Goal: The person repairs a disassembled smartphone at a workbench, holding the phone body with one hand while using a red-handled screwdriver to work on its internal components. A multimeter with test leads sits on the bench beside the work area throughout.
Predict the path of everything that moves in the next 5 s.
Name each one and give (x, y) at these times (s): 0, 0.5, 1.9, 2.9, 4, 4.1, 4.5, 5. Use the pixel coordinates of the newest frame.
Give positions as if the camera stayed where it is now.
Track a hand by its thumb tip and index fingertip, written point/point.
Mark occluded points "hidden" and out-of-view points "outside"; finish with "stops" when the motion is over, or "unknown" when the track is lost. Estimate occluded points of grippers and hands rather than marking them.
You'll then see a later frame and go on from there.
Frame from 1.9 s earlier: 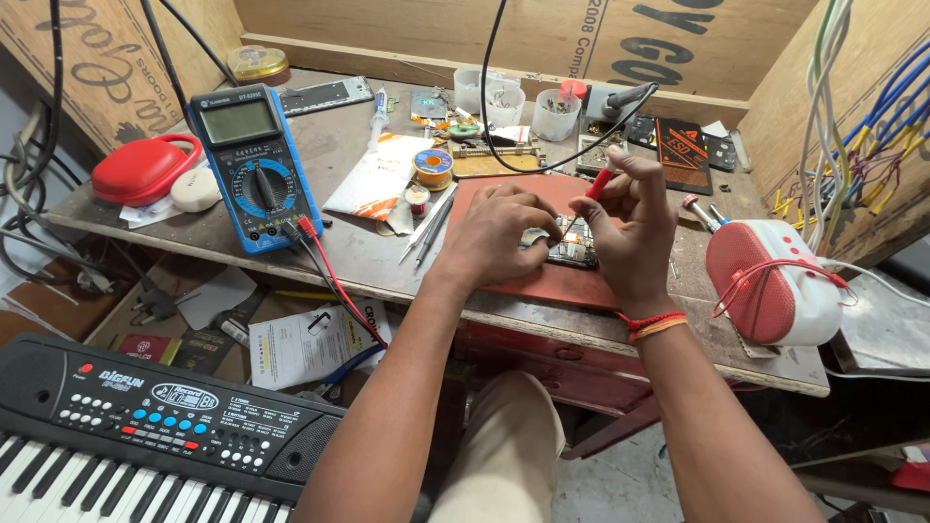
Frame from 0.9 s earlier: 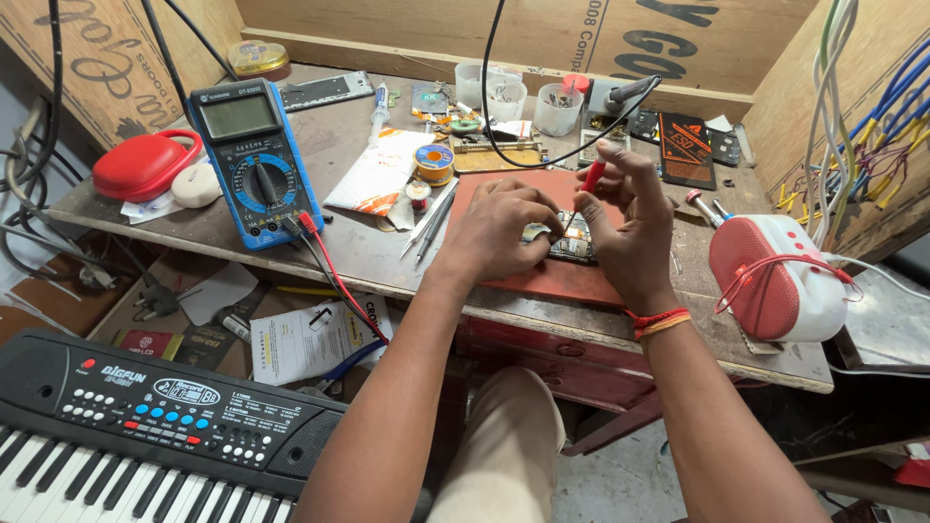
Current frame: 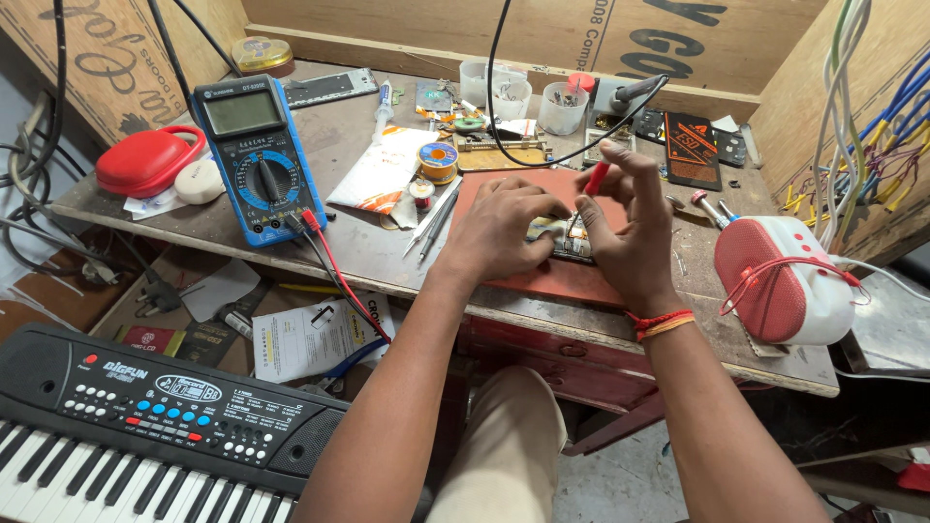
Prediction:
red-handled screwdriver: (594, 182) (659, 165) (659, 204) (656, 202) (646, 198) stops
right hand: (581, 200)/(605, 155) (638, 176)/(686, 134) (650, 221)/(653, 207) (662, 213)/(646, 199) (644, 213)/(652, 204) (639, 213)/(651, 202) (643, 211)/(655, 202) (642, 205)/(649, 204)

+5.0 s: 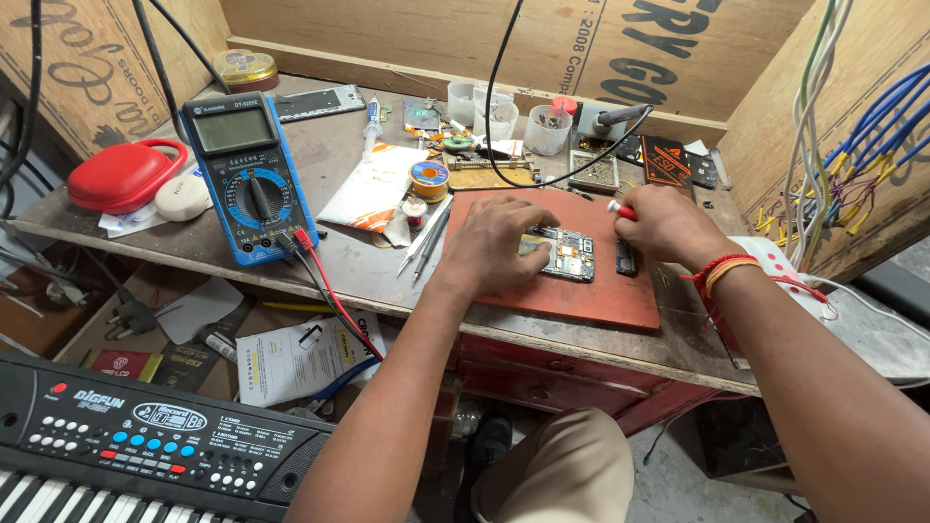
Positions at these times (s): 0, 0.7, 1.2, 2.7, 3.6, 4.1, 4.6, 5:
red-handled screwdriver: (625, 212) (605, 216) (603, 218) (608, 191) (637, 181) (633, 182) (632, 181) (619, 179)
right hand: (621, 221)/(627, 221) (588, 229)/(599, 237) (586, 231)/(595, 229) (608, 206)/(599, 203) (626, 180)/(659, 151) (620, 182)/(652, 153) (618, 182)/(648, 153) (610, 187)/(632, 150)

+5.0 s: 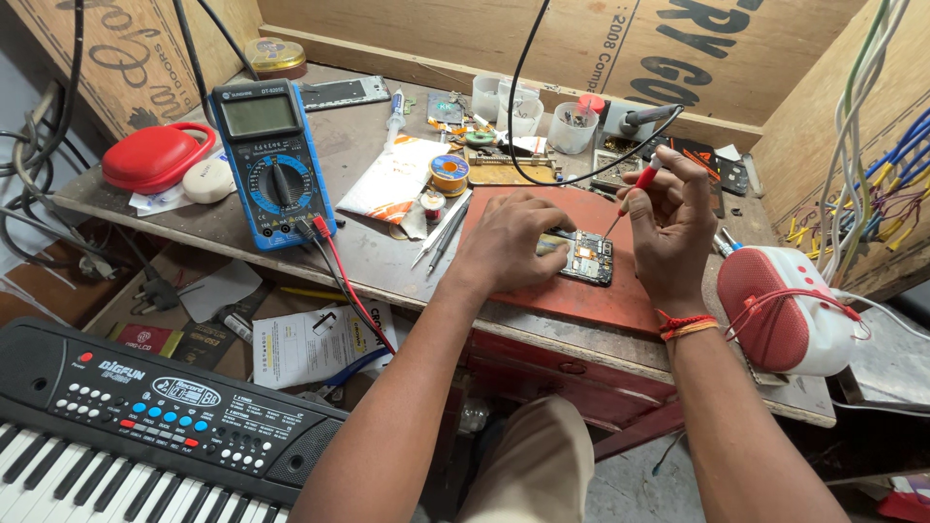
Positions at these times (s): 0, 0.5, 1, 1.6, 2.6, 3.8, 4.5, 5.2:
red-handled screwdriver: (642, 182) (642, 185) (635, 185) (648, 187) (645, 184) (648, 183) (719, 199) (682, 216)
right hand: (633, 189)/(658, 152) (622, 192)/(656, 153) (629, 192)/(654, 155) (626, 192)/(664, 158) (629, 190)/(660, 161) (627, 188)/(665, 154) (696, 194)/(720, 176) (654, 227)/(679, 210)

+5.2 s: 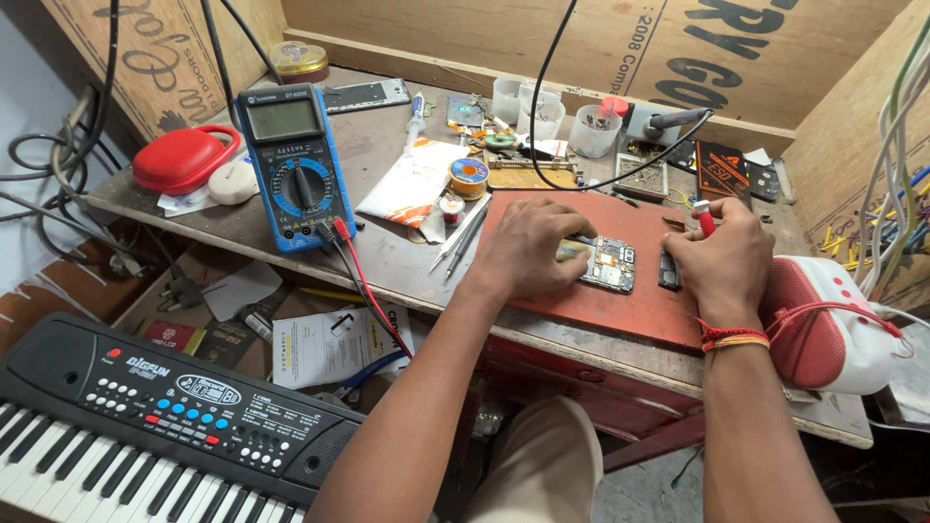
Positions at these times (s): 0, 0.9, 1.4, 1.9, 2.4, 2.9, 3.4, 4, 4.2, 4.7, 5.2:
red-handled screwdriver: (706, 222) (654, 228) (649, 231) (647, 230) (661, 244) (656, 256) (653, 258) (659, 254) (659, 257) (652, 251) (664, 219)
right hand: (677, 233)/(704, 215) (616, 237)/(635, 189) (610, 240)/(624, 201) (607, 242)/(621, 204) (631, 256)/(647, 215) (636, 264)/(643, 223) (641, 266)/(641, 234) (656, 262)/(646, 224) (651, 264)/(645, 224) (635, 262)/(640, 221) (667, 232)/(657, 213)

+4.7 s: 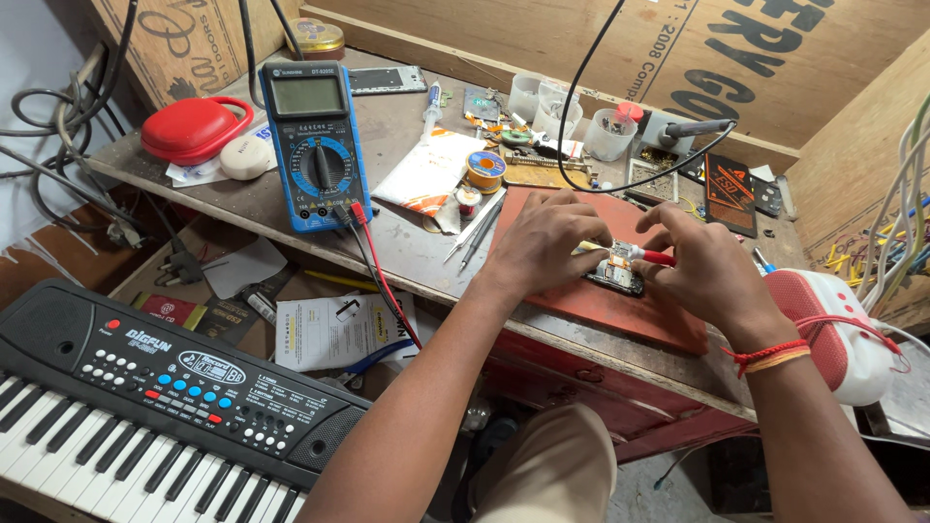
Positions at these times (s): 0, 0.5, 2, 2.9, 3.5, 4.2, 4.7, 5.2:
red-handled screwdriver: (655, 257) (670, 226) (692, 222) (675, 219) (676, 221) (677, 222) (672, 221) (664, 218)
left hand: (599, 259)/(601, 248) (599, 257)/(600, 248) (603, 290)/(591, 248) stops
right hand: (638, 266)/(646, 227) (672, 239)/(663, 220) (680, 221)/(722, 197) (660, 233)/(697, 199) (658, 232)/(701, 201) (658, 231)/(703, 197) (645, 232)/(695, 196) (639, 231)/(685, 194)

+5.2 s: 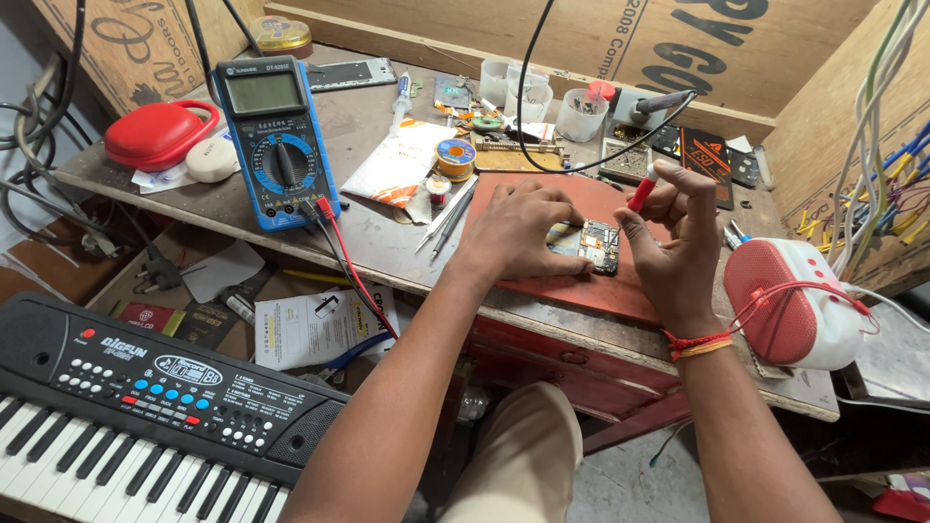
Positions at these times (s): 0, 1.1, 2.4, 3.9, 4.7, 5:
left hand: (584, 271)/(575, 228) (584, 271)/(572, 230) (572, 270)/(563, 225) (563, 244)/(548, 219) stops
right hand: (616, 211)/(659, 170) (617, 210)/(669, 169) (609, 203)/(653, 166) (604, 204)/(642, 158) stops

